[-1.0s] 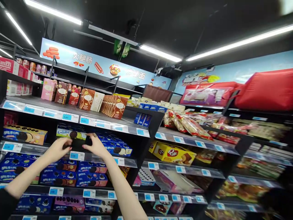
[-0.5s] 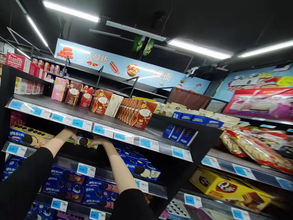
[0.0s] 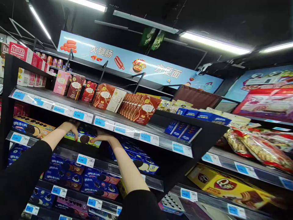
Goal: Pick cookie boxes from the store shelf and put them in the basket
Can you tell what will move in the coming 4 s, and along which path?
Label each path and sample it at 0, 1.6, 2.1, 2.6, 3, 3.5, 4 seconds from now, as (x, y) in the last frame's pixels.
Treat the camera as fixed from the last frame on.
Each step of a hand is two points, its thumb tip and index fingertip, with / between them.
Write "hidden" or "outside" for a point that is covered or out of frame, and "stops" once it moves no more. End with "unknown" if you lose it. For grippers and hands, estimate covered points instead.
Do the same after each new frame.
white and green Oreo box: (83, 138) hidden hidden outside outside outside outside

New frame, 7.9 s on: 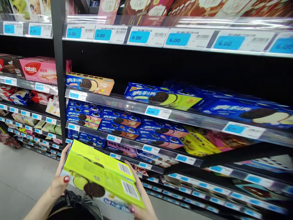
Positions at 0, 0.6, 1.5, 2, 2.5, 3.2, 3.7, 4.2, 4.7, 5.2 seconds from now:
white and green Oreo box: (102, 185) (94, 178) (81, 191) (77, 188) (66, 179) (75, 178) (75, 179) (78, 179) (78, 177) (81, 162)
green and blue Oreo box: (102, 161) (98, 166) (90, 164) (87, 161) (112, 159) (112, 161) (104, 162) (94, 164) (90, 166) (97, 171)
right hand: (132, 201)/(127, 163) (118, 181)/(115, 166) (117, 176)/(113, 168) (111, 170)/(107, 168) (137, 177)/(126, 173) (131, 177)/(123, 175) (125, 177)/(118, 175) (115, 180)/(110, 174) (108, 179)/(103, 177) (83, 192)/(86, 174)

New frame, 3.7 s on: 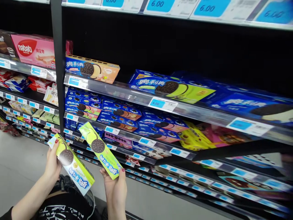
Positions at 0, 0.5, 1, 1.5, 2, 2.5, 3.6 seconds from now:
white and green Oreo box: (71, 165) (74, 165) (74, 163) (78, 150) (93, 149) (97, 148) (72, 144)
green and blue Oreo box: (100, 150) (91, 153) (87, 154) (93, 158) (102, 168) (102, 169) (134, 193)
left hand: (60, 142)/(61, 138) (63, 140)/(64, 137) (64, 140)/(62, 138) (97, 133)/(92, 127) (122, 150)/(112, 139) (127, 147)/(115, 139) (102, 130)/(101, 127)
right hand: (120, 165)/(113, 162) (110, 167)/(105, 162) (104, 166)/(98, 164) (78, 177)/(82, 161) (74, 173)/(84, 158) (72, 177)/(81, 162) (139, 190)/(122, 194)

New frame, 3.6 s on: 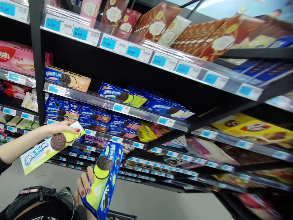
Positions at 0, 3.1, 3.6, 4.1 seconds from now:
white and green Oreo box: (53, 147) hidden (65, 165) (65, 164)
green and blue Oreo box: (103, 180) (76, 162) (78, 161) (78, 159)
right hand: (106, 175)/(94, 184) (76, 173)/(80, 161) (79, 168)/(78, 158) (77, 163)/(78, 156)

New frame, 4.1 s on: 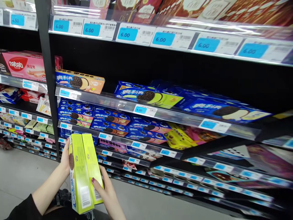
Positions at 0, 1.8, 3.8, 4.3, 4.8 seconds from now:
white and green Oreo box: (80, 174) (86, 168) (96, 167) outside outside
green and blue Oreo box: (93, 169) (93, 158) (102, 157) (167, 195) outside
left hand: (72, 139)/(83, 142) (69, 144)/(72, 140) (97, 177)/(100, 150) (145, 218)/(147, 169) outside
right hand: (92, 175)/(93, 165) (111, 190)/(112, 173) (148, 194)/(121, 145) unknown

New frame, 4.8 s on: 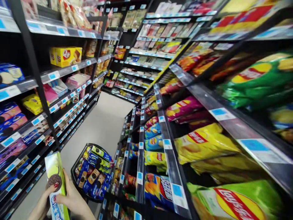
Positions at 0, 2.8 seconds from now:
white and green Oreo box: (56, 186) (93, 180)
green and blue Oreo box: (63, 180) (103, 185)
right hand: (54, 204)/(63, 168) (98, 190)/(100, 192)

